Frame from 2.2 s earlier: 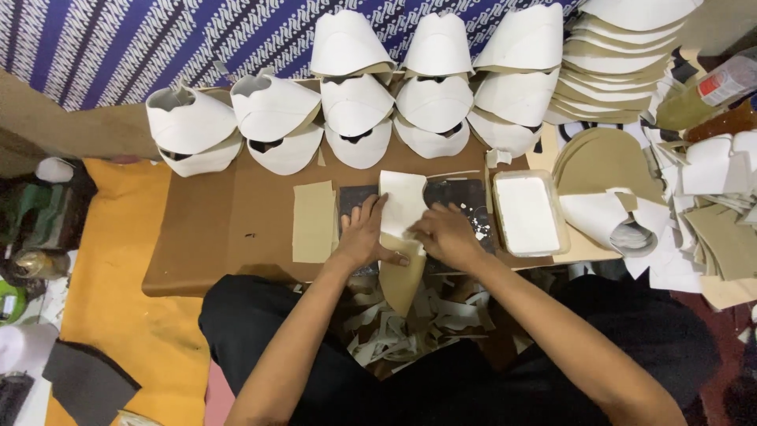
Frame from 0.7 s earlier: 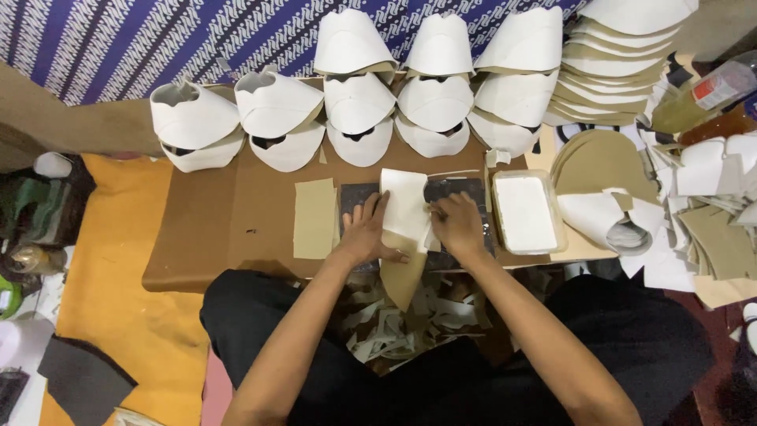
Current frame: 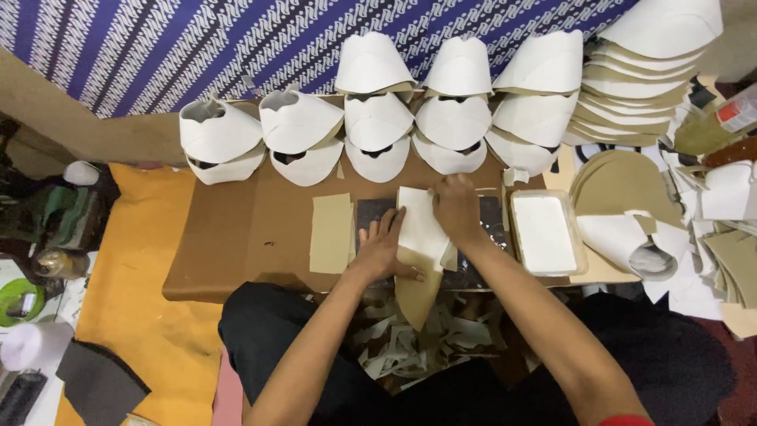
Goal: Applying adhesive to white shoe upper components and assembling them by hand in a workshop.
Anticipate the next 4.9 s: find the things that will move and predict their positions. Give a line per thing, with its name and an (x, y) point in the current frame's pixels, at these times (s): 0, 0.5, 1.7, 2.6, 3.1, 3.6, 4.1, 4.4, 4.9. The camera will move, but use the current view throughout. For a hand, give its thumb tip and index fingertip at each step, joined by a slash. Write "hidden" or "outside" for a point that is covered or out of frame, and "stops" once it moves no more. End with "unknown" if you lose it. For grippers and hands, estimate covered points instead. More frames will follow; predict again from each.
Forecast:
white and tan shoe upper: (421, 248) (413, 249) (421, 248) (420, 245) (421, 245) (420, 245) (425, 245) (435, 224) (413, 220)
small beige glue sponge: (432, 192) (411, 206) (439, 259) (432, 192) (431, 261) (445, 242) (458, 230) (465, 218) (477, 231)
left hand: (419, 279)/(404, 209) (418, 279)/(398, 206) (421, 280)/(402, 209) (419, 279)/(407, 209) (423, 277)/(407, 209) (425, 278)/(406, 211) (430, 232)/(398, 198) (448, 184)/(442, 183) (428, 234)/(422, 199)
right hand: (437, 195)/(436, 193) (415, 210)/(413, 208) (442, 261)/(437, 258) (433, 198)/(435, 196) (434, 265)/(428, 261) (445, 244)/(442, 242) (461, 231)/(463, 227) (462, 219)/(457, 207) (486, 238)/(488, 225)

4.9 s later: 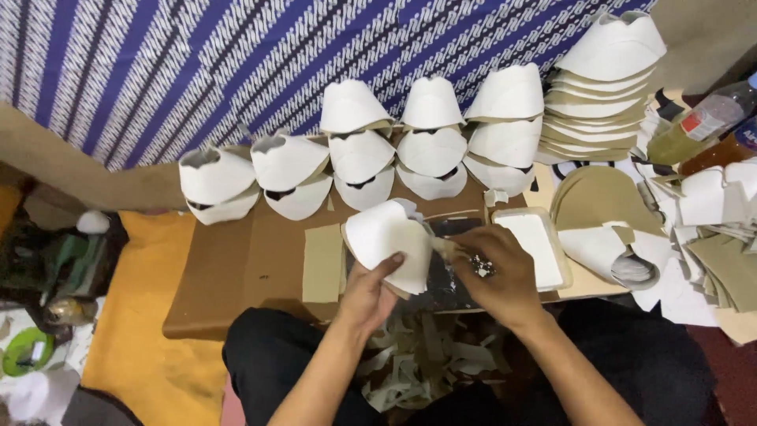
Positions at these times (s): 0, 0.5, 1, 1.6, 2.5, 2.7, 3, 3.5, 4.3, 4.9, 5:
white and tan shoe upper: (388, 243) (403, 264) (412, 261) (223, 46) (274, 109) (278, 122) (288, 121) (286, 116) (279, 121) stops
white and tan shoe upper: (609, 227) (609, 227) (609, 227) (609, 227) (609, 227) (609, 227) (609, 227) (609, 227) (604, 229) (638, 118) (553, 165)
small beige glue sponge: (444, 247) (435, 249) (444, 247) (481, 215) (494, 216) (498, 217) (497, 217) (560, 195) (461, 255) (546, 217) (615, 201)
left hand: (401, 255)/(396, 223) (429, 282)/(428, 263) (426, 296)/(421, 264) (208, 50)/(198, 47) (247, 89)/(219, 76) (259, 103)/(247, 99) (274, 104)/(261, 97) (296, 116)/(283, 97) (616, 285)/(637, 281) (616, 108)/(662, 84) (531, 160)/(563, 147)
right hand: (454, 254)/(453, 241) (441, 256)/(442, 250) (447, 252)/(442, 246) (483, 219)/(479, 211) (497, 222)/(494, 210) (498, 222)/(495, 215) (493, 223)/(497, 215) (559, 203)/(572, 187) (463, 257)/(463, 245) (566, 220)/(538, 210) (622, 210)/(603, 201)

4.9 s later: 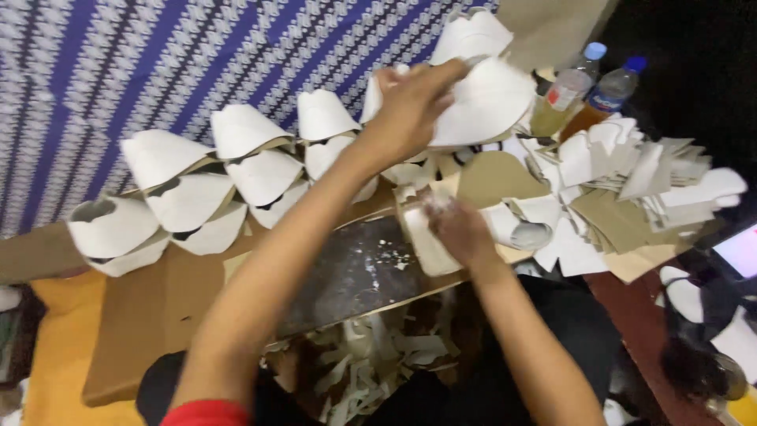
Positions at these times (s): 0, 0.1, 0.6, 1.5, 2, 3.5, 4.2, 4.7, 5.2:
white and tan shoe upper: (473, 104) (401, 159) (333, 234) (282, 239) (329, 262) (348, 261) (337, 258) (328, 258) (327, 256)
small beige glue sponge: (435, 204) (474, 180) (367, 218) (334, 279) (362, 265) (351, 284) (340, 293) (400, 221) (428, 214)
left hand: (444, 100)/(471, 74) (367, 159)/(392, 143) (302, 307)/(309, 274) (284, 260)/(304, 240) (320, 262)/(327, 253) (338, 245)/(307, 238) (324, 237)/(312, 217) (347, 277)/(341, 248) (358, 289)/(345, 257)
right hand: (451, 204)/(428, 198) (480, 187)/(466, 182) (366, 219)/(358, 216) (334, 281)/(328, 269) (354, 265)/(362, 256) (360, 288)/(353, 280) (345, 294)/(340, 289) (402, 228)/(404, 217) (433, 216)/(434, 213)

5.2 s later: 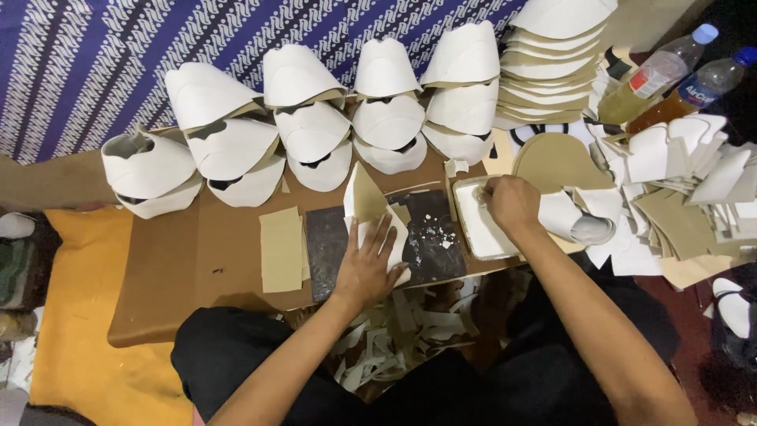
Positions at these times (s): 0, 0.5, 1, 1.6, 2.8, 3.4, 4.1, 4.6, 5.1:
small beige glue sponge: (484, 194) (497, 186) (489, 241) (386, 214) (405, 247) (387, 265) (372, 254) (397, 267) (391, 265)
left hand: (409, 265)/(396, 230) (391, 268)/(391, 227) (389, 276)/(366, 216) (378, 273)/(352, 208) (379, 274)/(356, 208) (378, 282)/(354, 207) stops
right hand: (488, 197)/(490, 194) (498, 197)/(501, 193) (493, 255)/(495, 247) (382, 224)/(388, 221) (415, 244)/(408, 249) (388, 262)/(386, 265) (374, 249)/(372, 257) (402, 266)/(393, 269) (396, 262)/(389, 263)

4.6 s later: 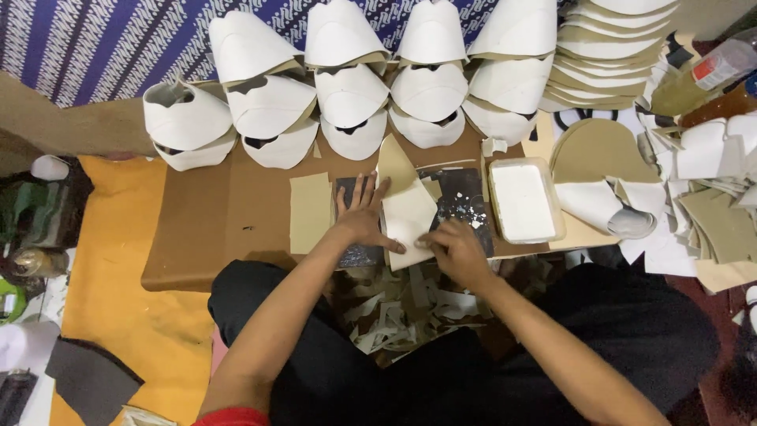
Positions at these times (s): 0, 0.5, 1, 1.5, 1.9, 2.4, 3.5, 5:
small beige glue sponge: (423, 243) (417, 240) (427, 217) (420, 188) (407, 193) (395, 225) (435, 245) (390, 223)
right hand: (428, 241)/(419, 244) (422, 237)/(415, 237) (427, 221)/(421, 217) (420, 189)/(422, 189) (407, 194)/(407, 192) (399, 224)/(400, 235) (436, 249)/(433, 243) (390, 229)/(390, 229)

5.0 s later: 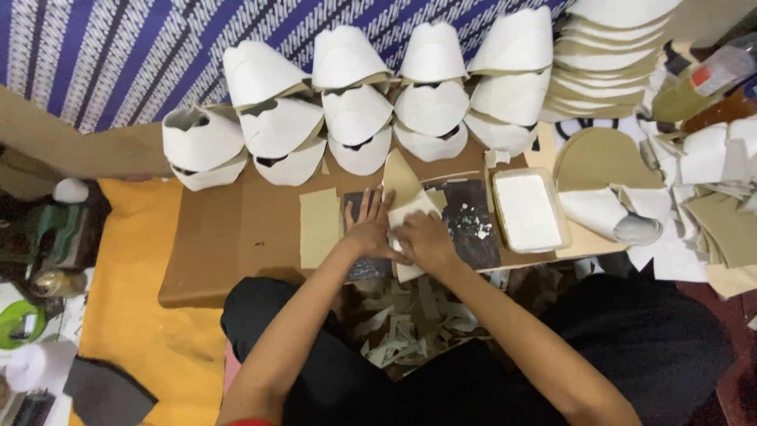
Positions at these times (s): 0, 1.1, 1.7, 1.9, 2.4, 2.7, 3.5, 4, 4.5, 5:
small beige glue sponge: (399, 234) (433, 249) (440, 200) (434, 194) (451, 257) (444, 254) (430, 250) (451, 247) (526, 207) (536, 241)
left hand: (412, 265)/(391, 192) (417, 266)/(393, 191) (416, 265)/(392, 191) (416, 266)/(391, 191) (427, 253)/(401, 245) (422, 215)/(391, 217) (412, 203)/(388, 185) (430, 212)/(420, 196) (453, 229)/(424, 179) (443, 243)/(440, 205)
right hand: (399, 240)/(399, 240) (436, 250)/(429, 250) (436, 203)/(443, 204) (435, 195)/(441, 198) (451, 262)/(445, 249) (444, 259)/(437, 243) (428, 251)/(423, 237) (448, 248)/(451, 239) (528, 215)/(531, 211) (538, 251)/(545, 243)

